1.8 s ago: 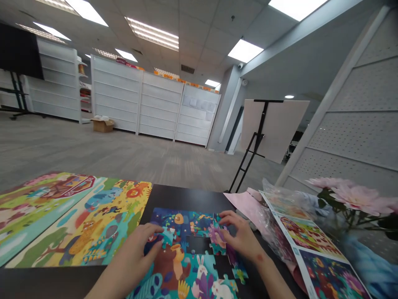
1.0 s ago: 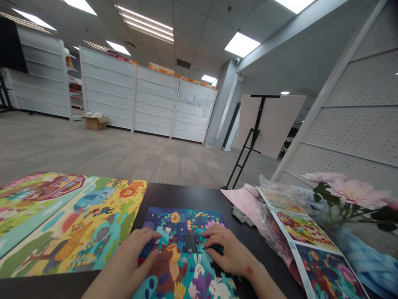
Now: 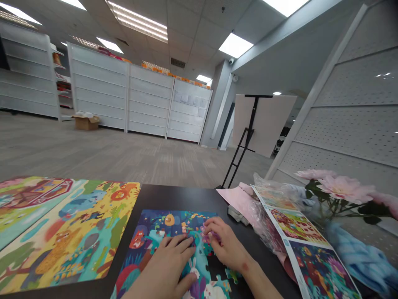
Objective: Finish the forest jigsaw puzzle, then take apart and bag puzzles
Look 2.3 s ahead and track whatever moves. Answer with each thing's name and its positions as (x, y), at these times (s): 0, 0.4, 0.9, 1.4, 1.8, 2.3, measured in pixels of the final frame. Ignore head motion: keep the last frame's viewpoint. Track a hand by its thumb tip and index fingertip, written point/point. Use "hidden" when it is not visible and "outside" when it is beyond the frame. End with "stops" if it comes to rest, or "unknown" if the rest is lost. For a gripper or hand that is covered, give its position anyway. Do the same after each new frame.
light teal puzzle piece: (157, 240) (157, 241) (157, 243) (175, 237) (176, 239) (178, 241)
left hand: (195, 277)/(201, 252) (192, 267)/(198, 248) (150, 256)/(166, 232) (174, 241)/(165, 242) (178, 244)/(168, 242) (176, 241)/(171, 239)
right hand: (213, 239)/(203, 238) (201, 247)/(200, 247) (207, 234)/(202, 236) (194, 252)/(187, 233) (186, 263)/(177, 239) (190, 253)/(183, 243)

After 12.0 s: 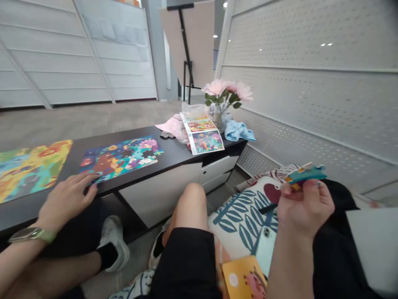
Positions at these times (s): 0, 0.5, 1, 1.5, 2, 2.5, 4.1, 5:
teal and yellow puzzle pieces: (305, 175) (340, 196) (217, 155) (184, 157) (157, 159) stops
puzzle picture reference sheet: (203, 129) (203, 129) (203, 129) (203, 129) (203, 129) (210, 123) (209, 127) (209, 127)
pink cloth: (173, 126) (173, 126) (173, 126) (173, 126) (173, 126) (174, 115) (170, 122) (170, 122)
right hand: (309, 177)/(306, 186) (346, 191)/(338, 205) (212, 147)/(217, 158) (148, 149)/(147, 148) (169, 142)/(166, 138) (182, 118)/(185, 115) (176, 125)/(179, 131) (177, 139)/(175, 137)

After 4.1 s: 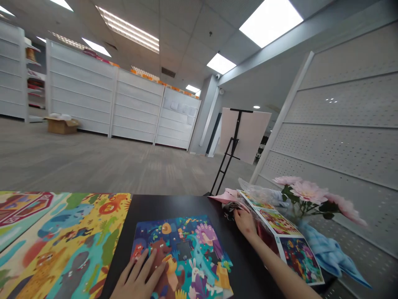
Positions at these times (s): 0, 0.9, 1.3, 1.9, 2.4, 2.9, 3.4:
dark blue puzzle piece: hidden hidden (244, 260) outside outside (223, 265) (171, 245)
left hand: (158, 293)/(166, 263) (161, 295)/(167, 264) (161, 298)/(166, 266) (160, 297)/(165, 265) (159, 296)/(164, 268) (173, 289)/(174, 256) (162, 280)/(166, 249)
right hand: (233, 209)/(235, 217) (236, 233)/(230, 225) (253, 285)/(242, 261) outside outside/(252, 292) (226, 285)/(223, 273) (176, 257)/(176, 248)

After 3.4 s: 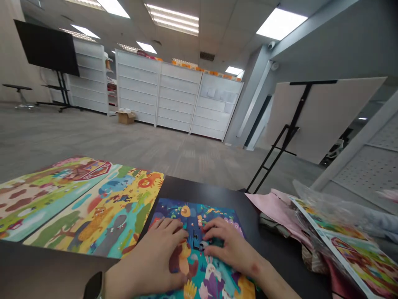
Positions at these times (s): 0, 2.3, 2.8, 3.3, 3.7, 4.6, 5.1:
teal and yellow puzzle pieces: (246, 287) hidden hidden (247, 262) (226, 224) (255, 269) (244, 266)
right hand: (202, 254)/(202, 244) (237, 248)/(228, 248) (242, 210)/(234, 209) (245, 211)/(238, 210) (237, 222)/(234, 221) (259, 254)/(252, 258) (257, 268)/(252, 270)

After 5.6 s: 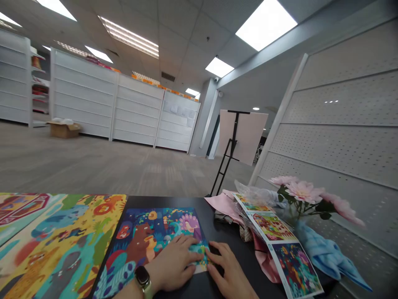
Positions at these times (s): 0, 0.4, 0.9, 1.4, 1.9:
dark blue forest jigsaw puzzle: (157, 247) (157, 247) (167, 234) (168, 231) (192, 248)
left hand: (195, 273)/(208, 263) (166, 241)/(167, 221) (166, 240)/(163, 218) (136, 230)/(141, 215) (118, 230)/(112, 215)
right hand: (210, 265)/(204, 252) (213, 253)/(209, 238) (178, 235)/(181, 217) (184, 236)/(185, 217) (208, 252)/(205, 229)

